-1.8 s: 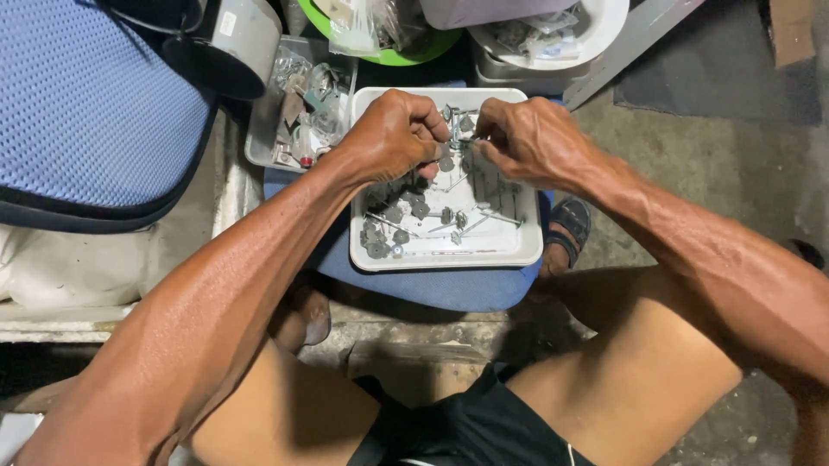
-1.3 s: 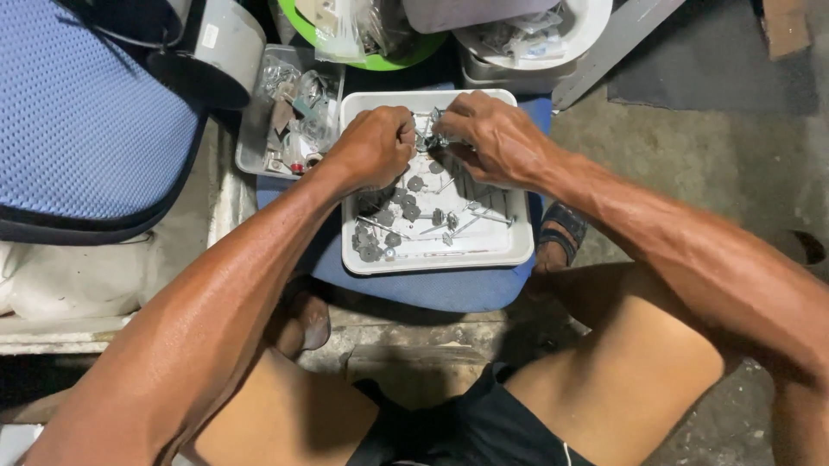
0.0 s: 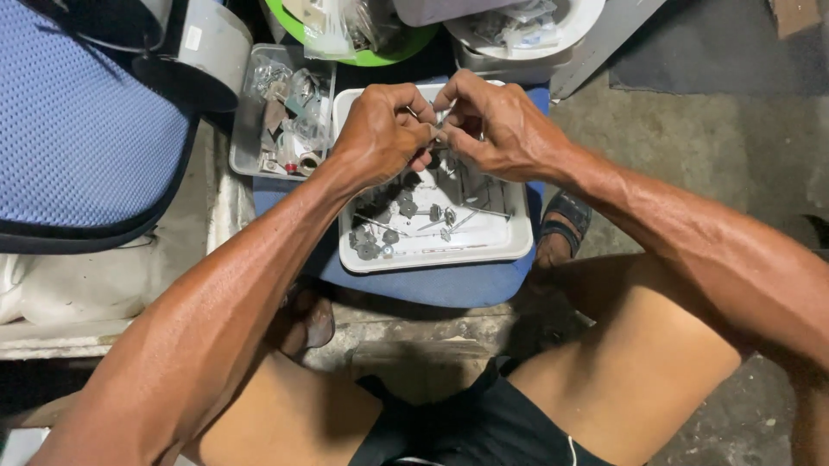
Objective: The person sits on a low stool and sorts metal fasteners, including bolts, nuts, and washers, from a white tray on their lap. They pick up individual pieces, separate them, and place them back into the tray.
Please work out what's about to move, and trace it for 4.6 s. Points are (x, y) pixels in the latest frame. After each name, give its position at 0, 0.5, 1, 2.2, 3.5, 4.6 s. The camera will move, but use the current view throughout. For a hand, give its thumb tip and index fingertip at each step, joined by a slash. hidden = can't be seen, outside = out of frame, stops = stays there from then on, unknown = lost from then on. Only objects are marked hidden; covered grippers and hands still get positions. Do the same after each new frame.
silver roofing nail: (442, 122) (469, 128) hidden hidden hidden hidden
left hand: (432, 131)/(434, 129) (406, 148)/(418, 141) (455, 151)/(455, 147) (413, 193)/(409, 190) (426, 149)/(429, 152) (387, 177)/(386, 173)
right hand: (449, 126)/(446, 113) (478, 131)/(478, 119) (459, 145)/(450, 124) (475, 161)/(469, 151) (454, 161)/(449, 147) (440, 140)/(439, 134)

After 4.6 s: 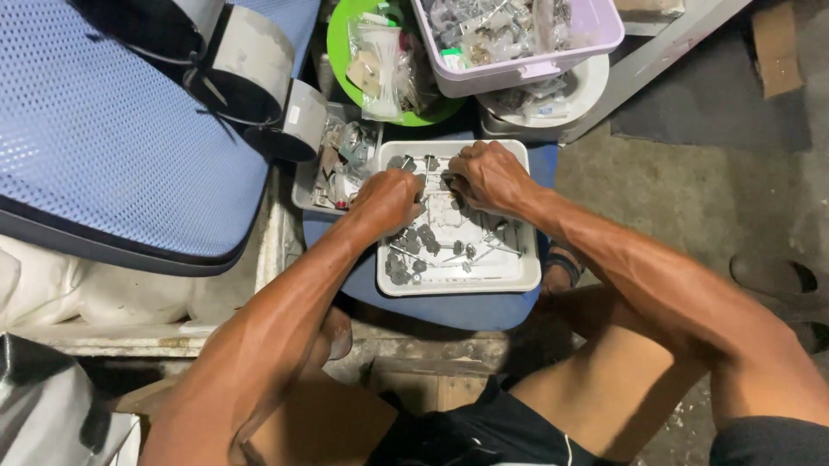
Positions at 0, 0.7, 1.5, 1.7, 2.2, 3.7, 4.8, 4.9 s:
left hand: (413, 215)/(412, 211) (434, 183)/(435, 182) (440, 190)/(445, 184) (444, 190)/(451, 183) (444, 198)/(451, 190) (476, 173)/(467, 162) (453, 165)/(451, 165) (451, 166)/(448, 160)
right hand: (459, 186)/(458, 180) (467, 199)/(456, 193) (472, 196)/(461, 192) (474, 195)/(465, 189) (482, 212)/(489, 203) (486, 167)/(493, 168) (457, 188)/(455, 166) (453, 189)/(453, 156)

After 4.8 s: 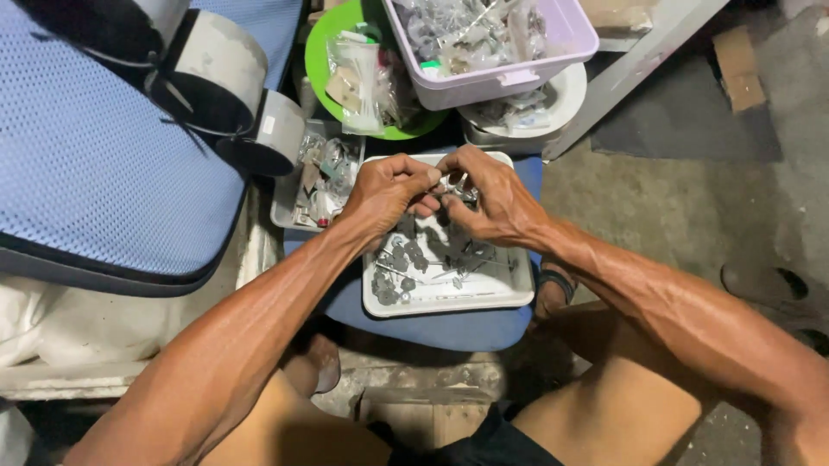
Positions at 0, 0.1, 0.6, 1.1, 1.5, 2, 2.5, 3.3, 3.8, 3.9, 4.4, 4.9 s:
left hand: (438, 175)/(437, 176) (437, 175)/(433, 171) (435, 189)/(431, 186) (493, 175)/(484, 186) (418, 194)/(403, 191) (464, 190)/(452, 193) (418, 185)/(419, 187) (462, 179)/(458, 179) (437, 174)/(443, 182) (395, 186)/(414, 192) (391, 197)/(396, 197) (396, 186)/(398, 188)
right hand: (443, 199)/(441, 176) (440, 200)/(438, 166) (480, 215)/(485, 203) (482, 190)/(487, 191) (515, 242)/(494, 226) (482, 192)/(469, 171) (483, 205)/(479, 193) (490, 192)/(493, 189) (489, 206)/(498, 198) (495, 221)/(503, 209) (455, 208)/(451, 201) (473, 205)/(465, 199)

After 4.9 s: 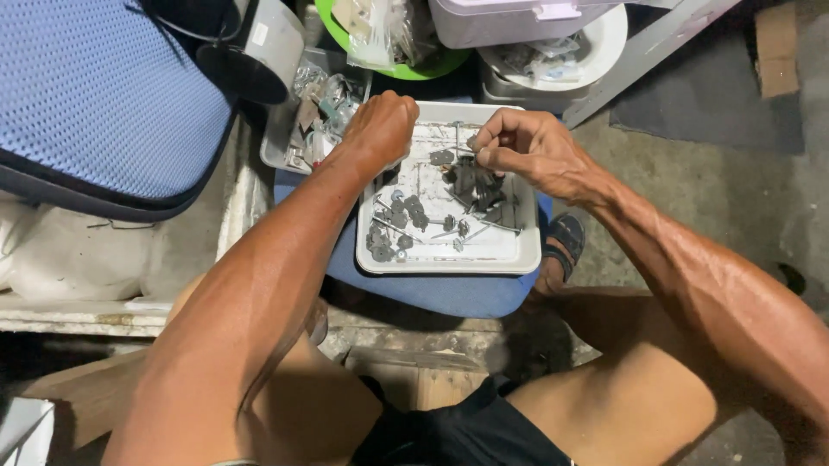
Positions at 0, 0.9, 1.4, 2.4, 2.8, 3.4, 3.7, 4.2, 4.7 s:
silver roofing nail: hidden hidden hidden hidden hidden (485, 131) (479, 149) (476, 148) (460, 146)
left hand: (398, 137)/(400, 140) (435, 165)/(435, 165) (453, 145)/(457, 139) (400, 143)/(418, 155) (386, 148)/(403, 154) (407, 132)/(409, 151) (431, 150)/(438, 155) (447, 147)/(447, 143) (462, 142)/(464, 142)
right hand: (484, 159)/(476, 150) (477, 169)/(474, 159) (483, 160)/(479, 149) (478, 124)/(474, 120) (472, 168)/(466, 164) (484, 142)/(488, 145) (493, 155)/(490, 155) (485, 145)/(485, 157) (460, 147)/(477, 156)

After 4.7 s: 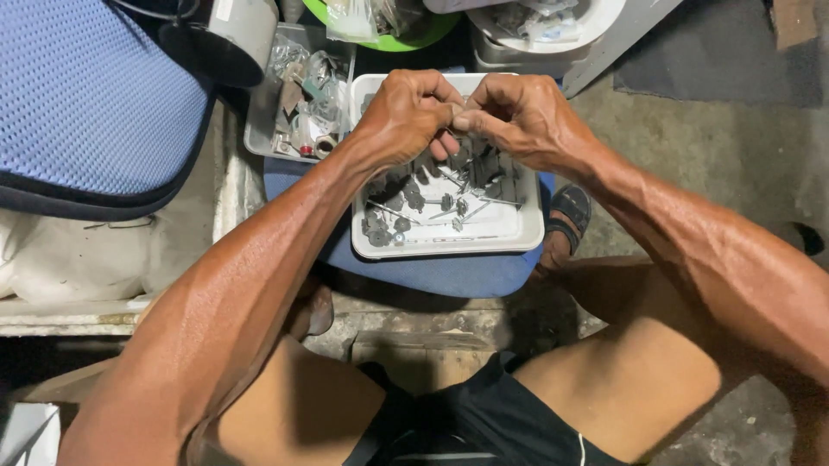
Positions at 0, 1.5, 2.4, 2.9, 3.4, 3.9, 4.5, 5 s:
long silver roofing nail: (500, 201) (500, 201) (500, 201) (500, 201) hidden hidden (469, 148) (477, 131)
left hand: (460, 112)/(461, 113) (434, 128)/(434, 126) (460, 130)/(452, 127) (425, 137)/(434, 128) (402, 180)/(402, 182) (385, 200)/(391, 198) (448, 153)/(435, 172) (473, 133)/(460, 138)
right hand: (458, 118)/(476, 127) (489, 161)/(484, 151) (458, 123)/(473, 109) (468, 105)/(487, 88) (471, 200)/(462, 188) (471, 210)/(461, 201) (485, 146)/(486, 137) (472, 122)/(489, 134)

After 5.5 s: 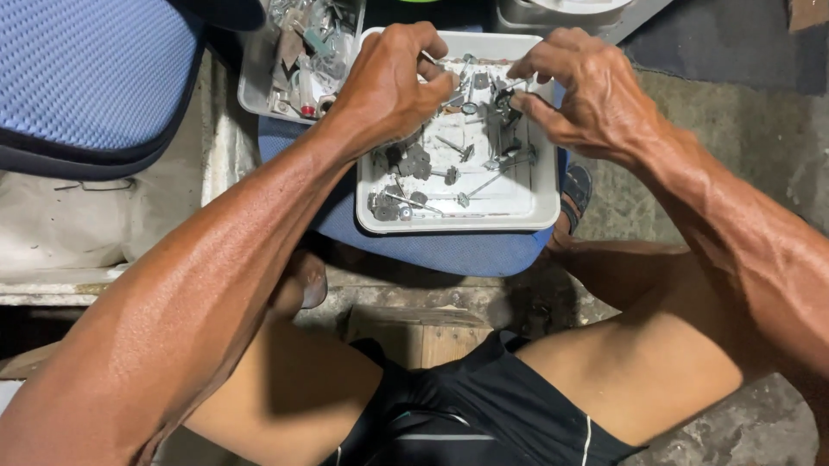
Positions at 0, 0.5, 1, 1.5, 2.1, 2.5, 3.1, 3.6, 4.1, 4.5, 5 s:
silver roofing nail: hidden hidden hidden (498, 103) (477, 107) (493, 80) hidden hidden hidden hidden hidden
silver roofing nail: hidden hidden hidden hidden hidden hidden hidden (505, 135) (504, 130) (496, 128) (487, 110)
left hand: (450, 79)/(449, 63) (400, 101)/(417, 111) (415, 110)/(413, 128) (457, 105)/(434, 127) (458, 105)/(447, 138) (494, 93)/(479, 97) (399, 122)/(395, 119) (416, 115)/(420, 115) (459, 110)/(453, 106) (463, 116)/(456, 117) (481, 91)/(480, 91)
right hand: (518, 96)/(521, 78) (501, 182)/(492, 184) (483, 155)/(476, 141) (511, 98)/(497, 90) (492, 100)/(490, 106) (498, 86)/(505, 77) (508, 154)/(494, 144) (511, 136)/(498, 143) (511, 127)/(491, 125) (507, 128)/(486, 127) (496, 112)/(496, 109)

